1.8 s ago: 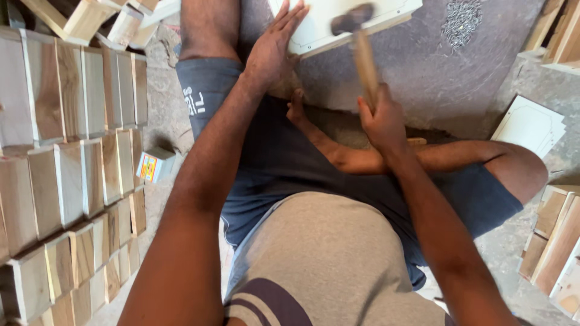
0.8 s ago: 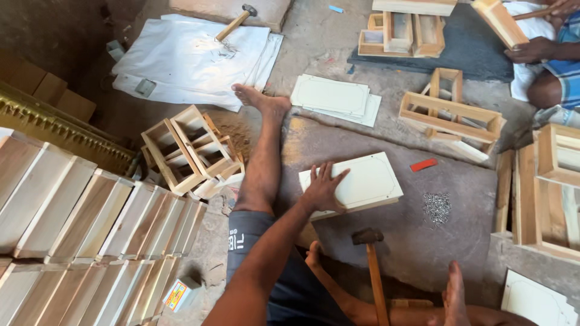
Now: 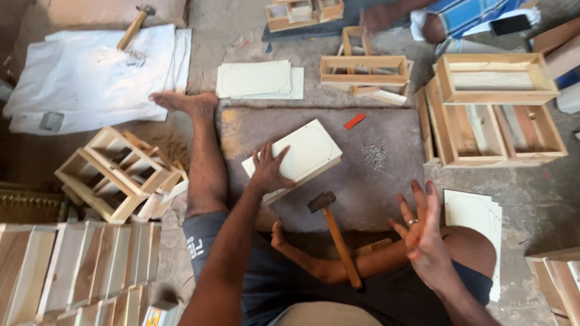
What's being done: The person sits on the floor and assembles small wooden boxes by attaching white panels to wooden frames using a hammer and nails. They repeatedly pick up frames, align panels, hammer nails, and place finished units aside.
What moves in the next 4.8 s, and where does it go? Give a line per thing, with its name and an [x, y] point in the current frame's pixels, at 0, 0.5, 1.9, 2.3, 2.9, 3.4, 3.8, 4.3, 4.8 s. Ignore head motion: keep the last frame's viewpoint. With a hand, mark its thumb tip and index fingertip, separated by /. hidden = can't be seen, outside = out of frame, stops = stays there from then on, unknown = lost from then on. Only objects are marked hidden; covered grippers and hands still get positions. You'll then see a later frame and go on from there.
wooden box with white panel: [295, 158] [291, 162] outside hidden hidden hidden hidden hidden hidden
open wooden box frame: [494, 78] [494, 78] [494, 78] [494, 78] [494, 78] [494, 78] [494, 78] [494, 78] [410, 98]
left hand: [292, 186]/[284, 145] [293, 188]/[286, 147] [384, 217]/[389, 187] [356, 208]/[357, 187] [304, 192]/[299, 175] [294, 197]/[288, 178] [287, 197]/[282, 182] [277, 198]/[274, 186] [281, 190]/[279, 178]
right hand: [417, 249]/[433, 180] [577, 277]/[483, 215] outside unknown

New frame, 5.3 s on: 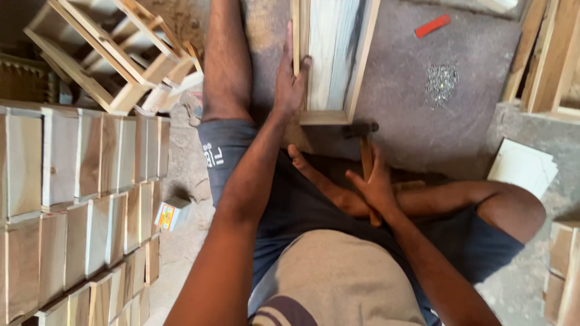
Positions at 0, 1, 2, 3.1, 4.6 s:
wooden-handled hammer: [368, 168] [416, 173] [446, 73] [392, 195] [392, 203]
open wooden box frame: [333, 54] [332, 113] [316, 96] [322, 98] [324, 146]
left hand: [309, 62]/[287, 28] [317, 100]/[324, 76] [334, 99]/[327, 58] [336, 98]/[333, 65] [324, 123]/[312, 89]
right hand: [353, 170]/[374, 141] [397, 204]/[400, 199] [424, 89]/[433, 87] [384, 165]/[384, 167] [495, 216]/[538, 204]

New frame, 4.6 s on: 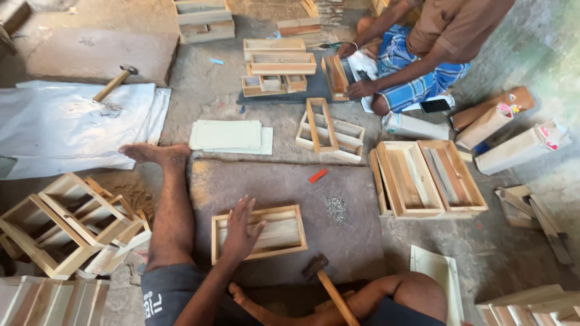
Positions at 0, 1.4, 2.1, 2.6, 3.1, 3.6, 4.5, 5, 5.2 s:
white panel with printed border: hidden [260, 213] [259, 205] [258, 204] [258, 206] [263, 203] [257, 195] [256, 203] [254, 197]
left hand: [263, 224]/[250, 201] [217, 239]/[222, 229] [218, 231]/[221, 219] [227, 232]/[222, 215] [288, 181]/[282, 175] [295, 183]/[290, 173] [333, 190]/[334, 188] [288, 180]/[286, 177] [288, 177]/[287, 169]
right hand: [430, 293]/[453, 272] [304, 233]/[304, 222] [299, 222]/[301, 214] [298, 221]/[300, 213] [302, 219]/[302, 212] [303, 220]/[305, 211] [299, 220]/[300, 212] [299, 219]/[299, 212] [300, 214]/[299, 207]

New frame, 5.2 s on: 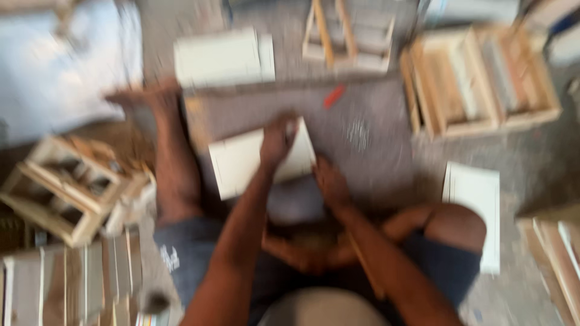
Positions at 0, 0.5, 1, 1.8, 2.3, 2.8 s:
wooden-handled hammer: [364, 261] [364, 261] [358, 229] [351, 183] [362, 184] [361, 174]
left hand: [297, 130]/[294, 120] [300, 161]/[299, 158] [303, 166]/[302, 163] [299, 166]/[298, 162] unknown
right hand: [315, 171]/[313, 163] [313, 167]/[314, 160] [337, 220]/[344, 191] [341, 199]/[347, 189] [348, 196]/[352, 182] [354, 192]/[358, 192]

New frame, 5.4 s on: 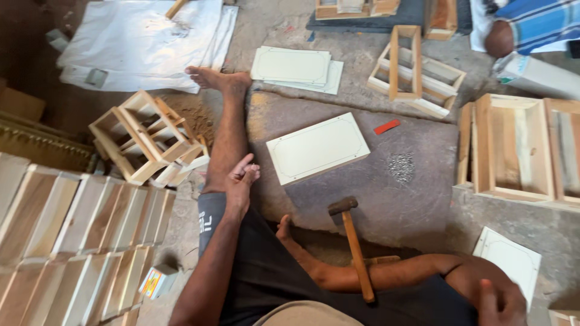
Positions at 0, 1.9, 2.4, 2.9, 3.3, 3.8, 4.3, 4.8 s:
wooden-handled hammer: [354, 246] [338, 186] [316, 180] [350, 184] [367, 241] [375, 245] [374, 263] [374, 263]
white panel with printed border: [317, 149] [302, 162] [304, 160] [306, 159] [342, 165] [312, 161] [318, 161] [319, 167]
left hand: [253, 168]/[253, 157] [301, 175]/[292, 154] unknown
right hand: [513, 268]/[560, 262] [336, 215]/[341, 208] [323, 201]/[327, 191] [344, 212]/[349, 207] [360, 255]/[363, 264] [370, 256]/[376, 264] [362, 183]/[371, 181] [366, 181]/[373, 182]

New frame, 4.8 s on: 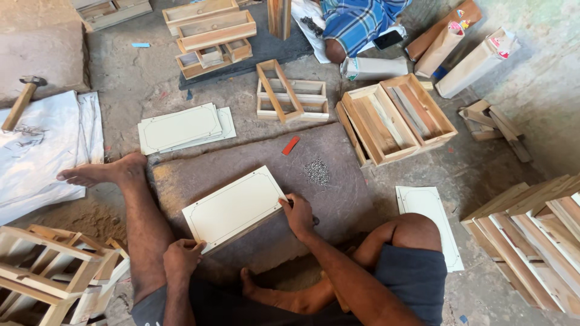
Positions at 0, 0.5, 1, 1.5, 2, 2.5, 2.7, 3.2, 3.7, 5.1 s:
wooden-handled hammer: [333, 283] [333, 283] [333, 283] [333, 283] [333, 283] [323, 261] [323, 255] [315, 245] [309, 238] [319, 238]
white panel with printed border: [235, 208] [231, 204] [240, 200] [240, 200] [240, 200] [240, 200] [240, 200] [227, 198] [224, 207] [226, 204]
left hand: [203, 241]/[197, 244] [202, 243]/[195, 244] [241, 208]/[232, 201] [313, 175]/[310, 173] [318, 172]/[317, 170] [275, 232]/[274, 227] [259, 230]/[259, 224] [258, 192]/[252, 185] [265, 204]/[264, 201] [288, 186]/[281, 172]
right hand: [280, 197]/[286, 195] [277, 199]/[284, 195] [335, 217]/[337, 207] [336, 191]/[334, 197] [396, 197]/[392, 188] [317, 232]/[313, 217] [312, 247]/[305, 225] [315, 252]/[313, 242] [302, 241]/[305, 246] [319, 248]/[323, 248]

